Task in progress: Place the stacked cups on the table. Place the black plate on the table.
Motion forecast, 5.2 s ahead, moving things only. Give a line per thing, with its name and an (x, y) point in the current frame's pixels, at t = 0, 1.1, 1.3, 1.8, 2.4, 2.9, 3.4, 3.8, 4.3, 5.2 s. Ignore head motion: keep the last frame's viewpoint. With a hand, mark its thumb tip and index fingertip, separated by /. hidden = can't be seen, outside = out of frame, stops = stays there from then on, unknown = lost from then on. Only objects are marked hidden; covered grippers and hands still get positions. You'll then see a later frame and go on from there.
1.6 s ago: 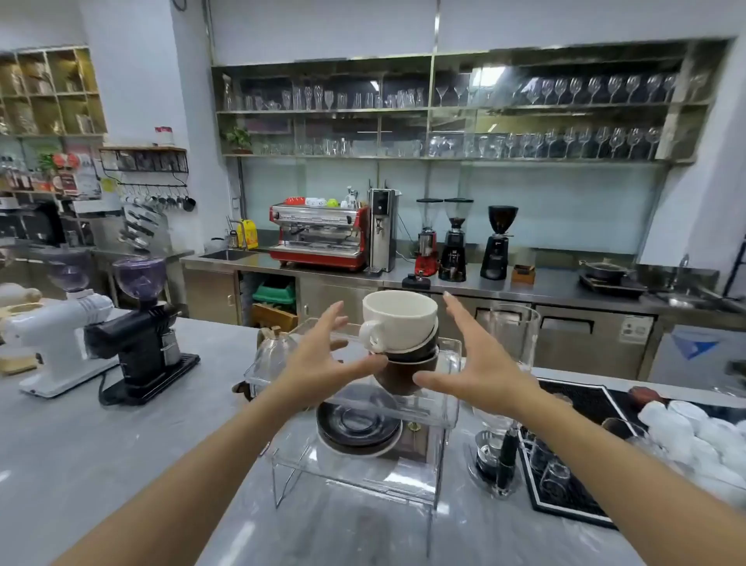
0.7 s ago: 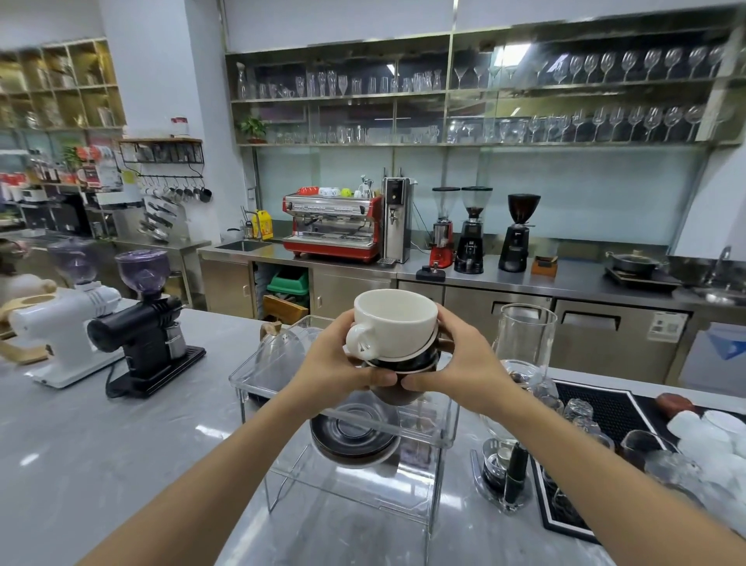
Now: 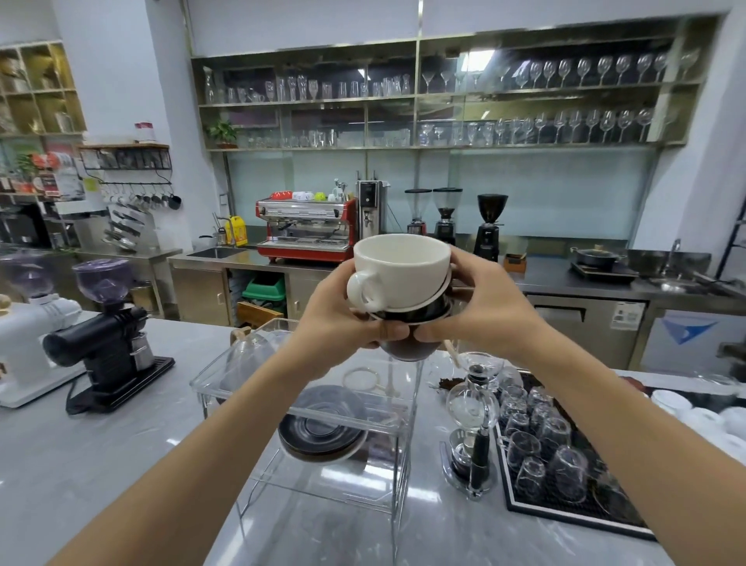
white cup: (401, 272) (530, 424) (521, 451) (494, 495) (483, 509) stops
black cup with white inside: (415, 310) (535, 468) (530, 496) (505, 543) (490, 560) hidden hidden hidden (470, 530) (470, 530)
brown cup with white inside: (410, 342) (504, 490) (520, 514) hidden hidden hidden hidden (471, 550) stops
left hand: (400, 335)/(383, 272) (527, 496)/(496, 400) (521, 527)/(492, 429) outside/(466, 473) (489, 562)/(461, 483) (488, 553)/(456, 478) (495, 561)/(452, 482) outside/(439, 512) outside (278, 522)/(263, 470)
right hand: (422, 338)/(416, 253) (546, 501)/(546, 395) (534, 527)/(535, 422) outside/(506, 470) outside/(493, 485) (488, 563)/(493, 482) (490, 565)/(492, 483) outside/(518, 488) outside (302, 533)/(329, 468)

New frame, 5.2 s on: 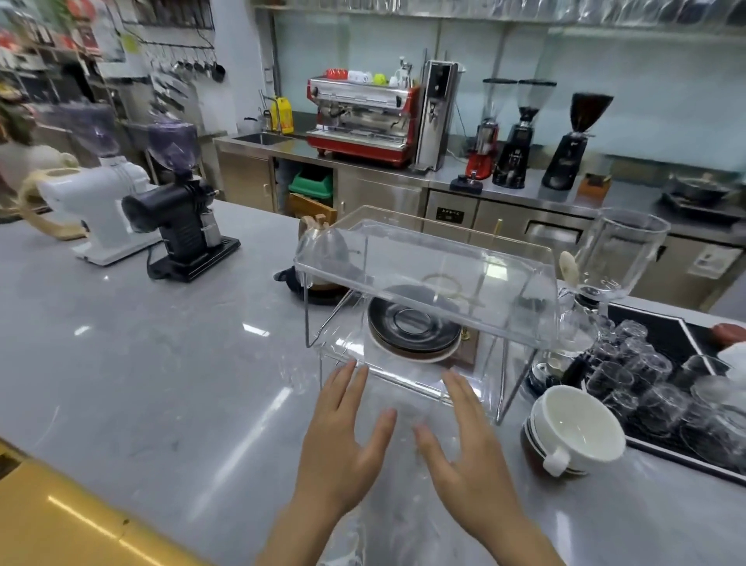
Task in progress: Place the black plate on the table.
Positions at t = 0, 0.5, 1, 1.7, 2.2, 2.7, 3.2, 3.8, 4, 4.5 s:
black saucer: (414, 319) (414, 319) (414, 317) (412, 321) (404, 330) (384, 386) (420, 478) outside outside outside
brown saucer: (413, 352) (413, 352) (409, 355) (406, 361) (398, 380) hidden hidden hidden hidden hidden
left hand: (390, 409)/(364, 358) (377, 326)/(371, 296) (378, 305)/(378, 312) (377, 316)/(377, 327) (364, 332)/(374, 310) (339, 392)/(343, 362) (371, 485)/(367, 455) outside/(450, 533) outside/(460, 546) outside/(467, 555)
right hand: (414, 423)/(439, 367) (435, 341)/(453, 318) (445, 309)/(465, 302) (440, 328)/(451, 308) (441, 343)/(453, 310) (428, 407)/(425, 372) (465, 507)/(463, 469) outside/(556, 554) outside outside

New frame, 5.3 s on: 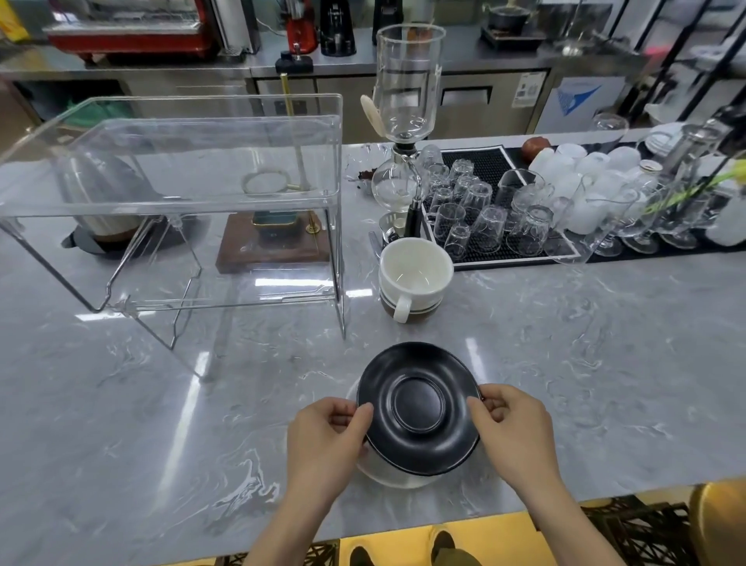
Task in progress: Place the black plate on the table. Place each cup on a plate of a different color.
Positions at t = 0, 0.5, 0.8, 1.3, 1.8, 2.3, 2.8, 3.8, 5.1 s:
black saucer: (418, 406) (529, 393) (557, 390) (556, 399) (561, 407) (564, 409) (556, 344) (518, 305) (528, 301)
left hand: (367, 407)/(365, 417) (474, 392)/(475, 407) (505, 392)/(504, 401) (506, 406)/(508, 416) (511, 406)/(506, 425) (510, 410)/(507, 431) (506, 346)/(502, 368) (473, 310)/(473, 320) (489, 330)/(473, 325)
right hand: (469, 399)/(471, 393) (572, 389)/(574, 391) (596, 387)/(599, 388) (593, 395)/(600, 399) (598, 399)/(608, 400) (600, 400)/(609, 401) (591, 337)/(600, 338) (550, 302)/(556, 302) (534, 296)/(538, 279)

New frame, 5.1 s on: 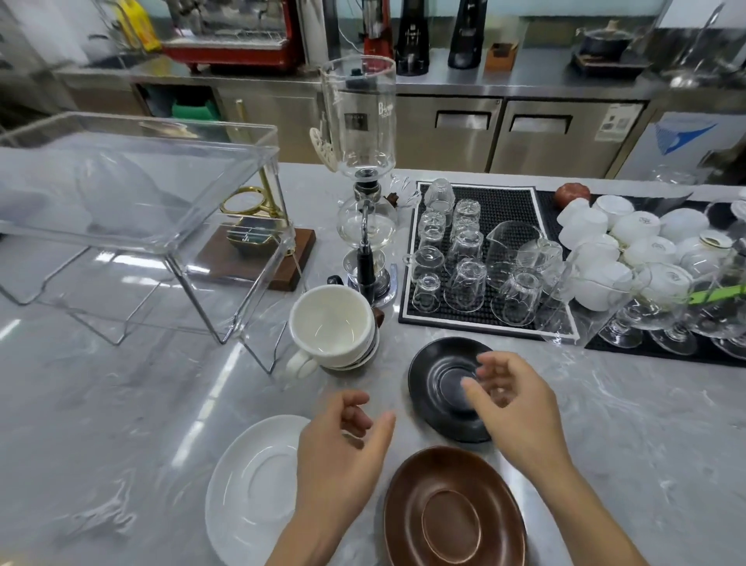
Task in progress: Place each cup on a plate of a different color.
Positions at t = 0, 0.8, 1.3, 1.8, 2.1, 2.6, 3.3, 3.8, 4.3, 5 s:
white cup: (331, 326) (331, 326) (328, 323) (322, 325) (301, 355) (266, 446) (257, 480) (256, 484) (261, 467) (261, 467)
left hand: (391, 413)/(372, 402) (345, 372)/(294, 305) (336, 364)/(302, 305) (330, 373)/(289, 310) (309, 413)/(266, 338) (274, 510)/(230, 435) (267, 543)/(225, 463) (270, 550)/(224, 451) (279, 488)/(237, 400) (333, 377)/(299, 305)
right hand: (465, 382)/(474, 363) (347, 360)/(367, 284) (332, 359)/(352, 274) (333, 368)/(345, 279) (309, 410)/(320, 310) (273, 508)/(282, 403) (266, 538)/(270, 443) (273, 537)/(262, 448) (297, 478)/(322, 384) (355, 372)/(372, 304)

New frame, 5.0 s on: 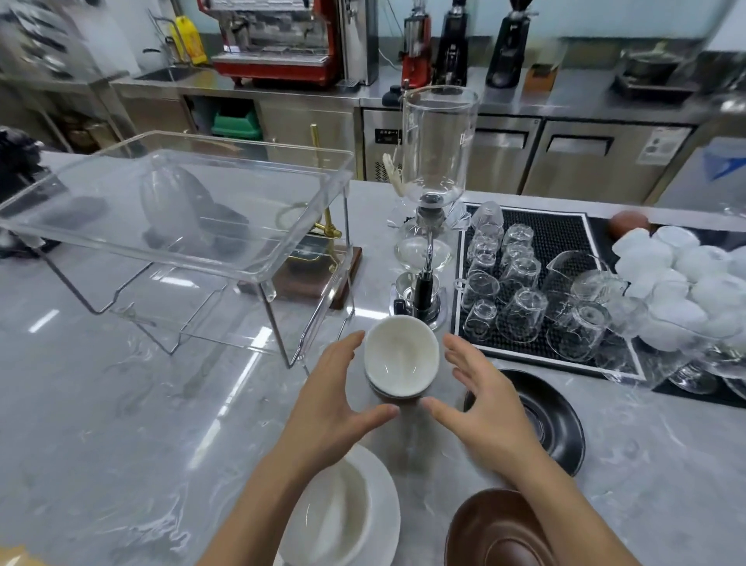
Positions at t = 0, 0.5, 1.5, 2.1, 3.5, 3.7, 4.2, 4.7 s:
black cup with white inside: (401, 356) (401, 354) (412, 345) (492, 371) (538, 409) stops
left hand: (400, 407)/(364, 330) (402, 400)/(379, 318) (400, 398)/(392, 309) (471, 425)/(467, 329) (529, 451)/(532, 374) (536, 451)/(538, 374) (517, 423)/(484, 344) (417, 387)/(386, 332)
right hand: (420, 404)/(441, 334) (408, 394)/(422, 318) (414, 388)/(432, 313) (500, 425)/(525, 344) (548, 457)/(574, 382) (549, 458)/(576, 383) (535, 426)/(560, 346) (459, 366)/(466, 321)

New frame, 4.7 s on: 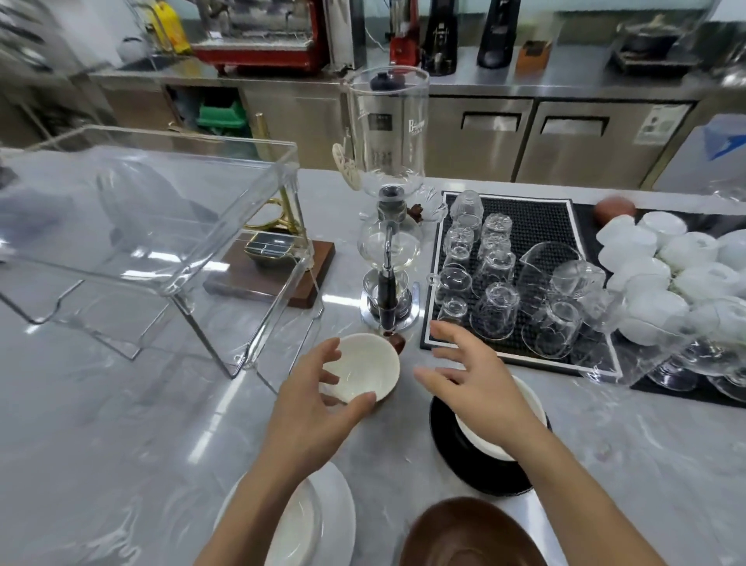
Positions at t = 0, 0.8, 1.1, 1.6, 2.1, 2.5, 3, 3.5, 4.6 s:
brown cup with white inside: (362, 368) (360, 368) (359, 369) (369, 369) (400, 432) (443, 507) outside outside outside
left hand: (372, 394)/(342, 336) (377, 395)/(338, 340) (357, 372)/(339, 344) (339, 394)/(346, 340) (359, 463)/(371, 390) (398, 540)/(422, 465) outside/(460, 536) outside/(480, 565) outside/(420, 556)
right hand: (415, 371)/(427, 322) (386, 337)/(386, 326) (391, 339)/(390, 326) (409, 359)/(404, 322) (447, 418)/(440, 366) (501, 493)/(493, 433) outside/(530, 511) outside/(535, 529) outside/(568, 554)

